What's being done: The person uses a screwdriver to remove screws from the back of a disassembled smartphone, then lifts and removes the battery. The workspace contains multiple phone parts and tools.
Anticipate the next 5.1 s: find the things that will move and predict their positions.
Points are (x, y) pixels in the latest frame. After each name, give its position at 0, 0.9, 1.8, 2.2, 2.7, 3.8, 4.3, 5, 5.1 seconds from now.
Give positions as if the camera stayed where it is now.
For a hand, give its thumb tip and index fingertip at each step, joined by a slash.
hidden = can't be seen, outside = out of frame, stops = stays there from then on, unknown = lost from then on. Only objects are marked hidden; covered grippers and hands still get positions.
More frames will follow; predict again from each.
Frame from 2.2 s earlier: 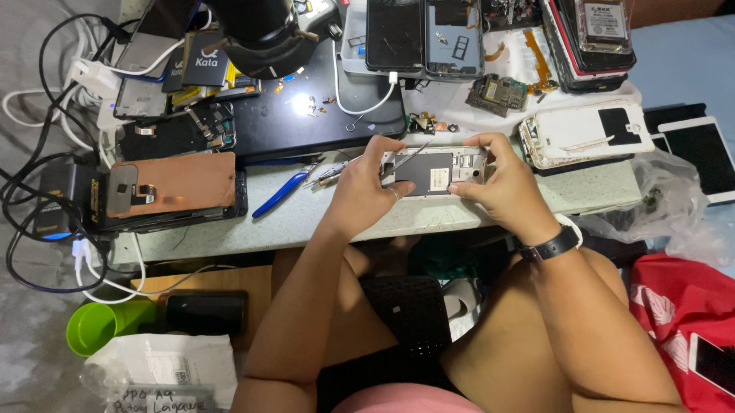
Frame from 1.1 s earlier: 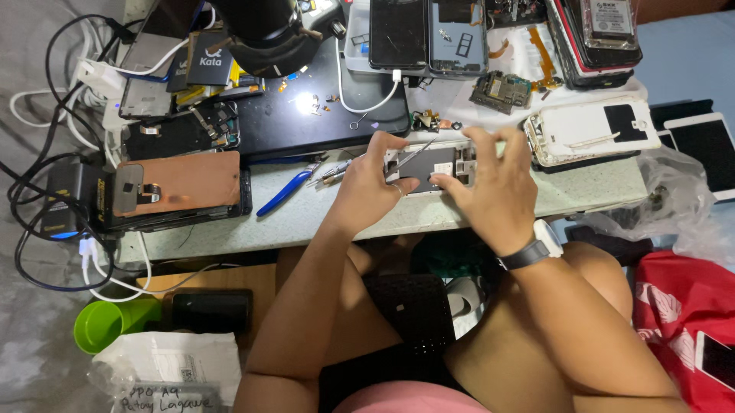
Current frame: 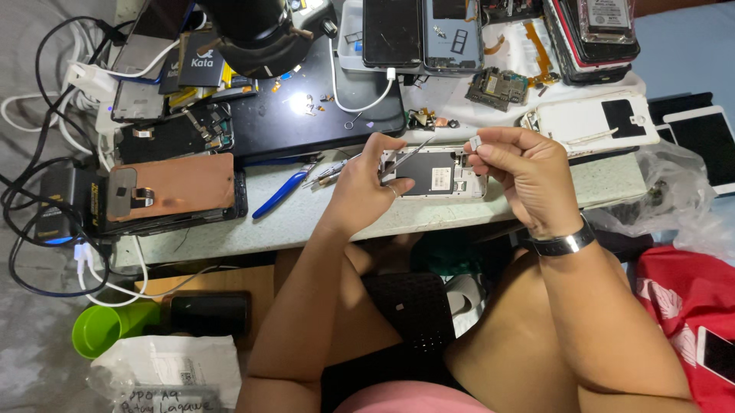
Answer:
white opened smartphone with black battery bay: (434, 172) (437, 191) (432, 179) (433, 179) (435, 174) (440, 180) (442, 195) (456, 189) (456, 189)
metal tweezers: (410, 155) (408, 194) (369, 144) (372, 143) (369, 139) (337, 149) (388, 173) (345, 190) (345, 190)
small white SIM card: (474, 142) (438, 125) stops
left hand: (413, 186)/(397, 148) (414, 200)/(406, 169) (386, 165)/(398, 146) (387, 166)/(398, 148) (385, 164)/(395, 148) (362, 148)/(361, 138) (370, 190)/(378, 176) (317, 178)/(319, 169) (336, 180)/(336, 173)
right hand: (485, 149)/(482, 133) (452, 116)/(447, 104) (479, 164)/(464, 150) (483, 160)/(467, 147) (503, 149)/(482, 139) (482, 163)/(475, 144) (411, 232)/(411, 186) (405, 231)/(400, 186) (395, 235)/(389, 182)

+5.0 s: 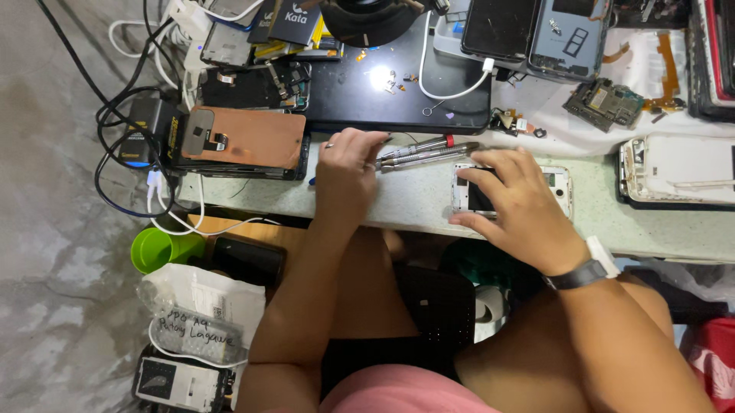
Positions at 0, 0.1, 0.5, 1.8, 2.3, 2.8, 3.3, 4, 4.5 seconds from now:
red-capped precision screwdriver: (416, 148) (416, 148) (457, 139) (406, 118) (497, 108) (539, 99) (562, 93) (564, 105) (563, 119)
left hand: (377, 144)/(381, 135) (396, 151)/(397, 144) (412, 147)/(415, 141) (402, 124)/(406, 108) (477, 123)/(475, 98) (516, 135)/(525, 107) (526, 136)/(524, 55) (520, 147)/(537, 85) (521, 154)/(549, 105)
right hand: (453, 219)/(461, 172) (442, 220)/(450, 165) (429, 217)/(442, 155) (427, 208)/(435, 155) (504, 156)/(515, 141) (538, 147)/(546, 141) (540, 153)/(539, 143) (520, 177)/(523, 165) (521, 172)/(525, 165)

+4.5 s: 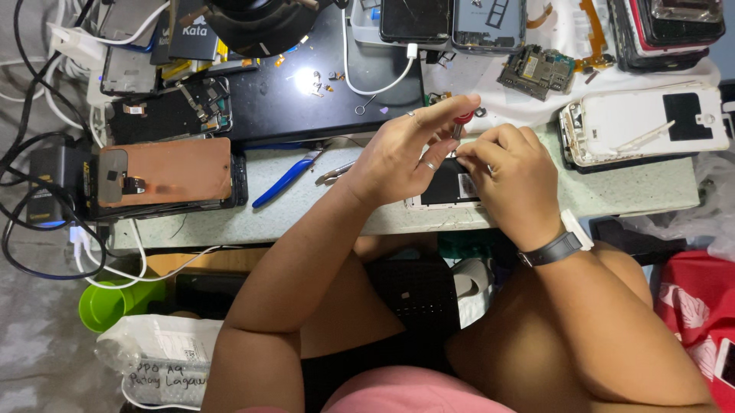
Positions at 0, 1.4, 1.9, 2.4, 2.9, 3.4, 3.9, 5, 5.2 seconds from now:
red-capped precision screwdriver: (457, 132) (464, 128) (469, 124) (469, 120) (474, 127) (469, 126) (468, 121) (442, 102) (441, 103)
left hand: (456, 145)/(469, 93) (470, 122)/(480, 94) (480, 132)/(484, 104) (467, 127)/(479, 92) (471, 143)/(482, 108) (480, 141)/(484, 101) (471, 132)/(478, 93) (452, 105)/(446, 57) (451, 106)/(444, 57)

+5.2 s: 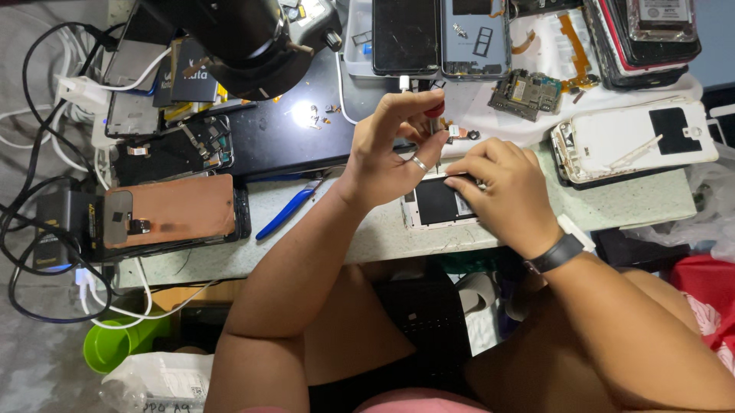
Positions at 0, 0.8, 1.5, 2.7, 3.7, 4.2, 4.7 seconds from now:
red-capped precision screwdriver: (435, 133) (432, 131) (425, 118) (439, 132) (440, 131) (440, 137) (477, 149)
left hand: (445, 135)/(436, 92) (440, 133)/(429, 93) (425, 115)/(402, 68) (446, 138)/(427, 84) (444, 137)/(428, 87) (447, 142)/(441, 97) (479, 157)/(480, 129)
right hand: (448, 182)/(454, 173) (455, 190)/(459, 192) (459, 163)/(459, 158) (461, 183)/(458, 174) (460, 176)/(457, 172) (483, 167)/(478, 144) (482, 194)/(486, 168)

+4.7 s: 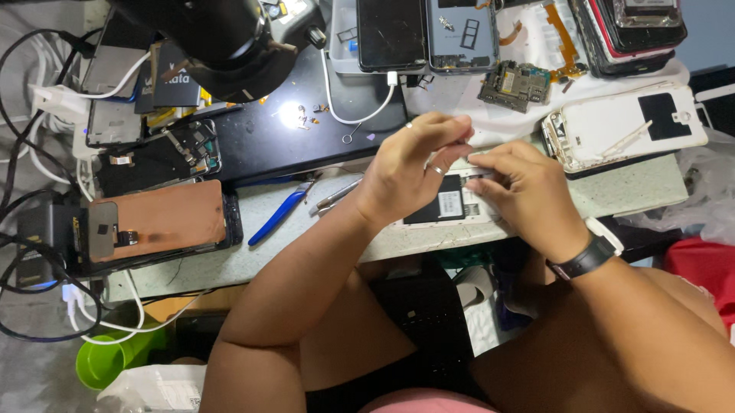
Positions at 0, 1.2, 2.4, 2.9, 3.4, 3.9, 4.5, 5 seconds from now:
red-capped precision screwdriver: (463, 142) (477, 154) (475, 155) (482, 155) (484, 156) (482, 151) (471, 145) (461, 137)
left hand: (465, 150)/(464, 121) (473, 162)/(487, 127) (481, 167)/(490, 132) (479, 168)/(489, 138) (476, 169)/(498, 135) (479, 165)/(493, 124) (480, 164)/(477, 115) (467, 151)/(453, 97)

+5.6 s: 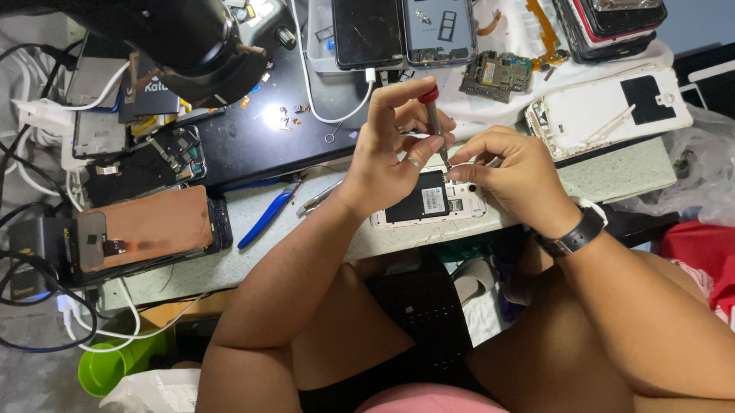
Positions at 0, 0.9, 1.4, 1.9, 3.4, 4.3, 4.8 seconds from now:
white opened smartphone with black battery bay: (428, 196) (447, 187) (447, 187) (448, 185) (444, 189) (453, 188) (454, 184)
red-capped precision screwdriver: (436, 128) (417, 130) (419, 132) (421, 133) (414, 138) (430, 139) (426, 132)
left hand: (446, 138)/(428, 81) (421, 151)/(427, 102) (422, 150)/(430, 104) (425, 151)/(423, 121) (430, 147)/(414, 123) (442, 153)/(432, 124) (435, 148)/(429, 116)
right hand: (453, 176)/(457, 164) (442, 223)/(438, 177) (441, 223)/(438, 178) (440, 222)/(436, 176) (423, 173)/(428, 165) (434, 168)/(439, 160) (431, 167)/(438, 161)

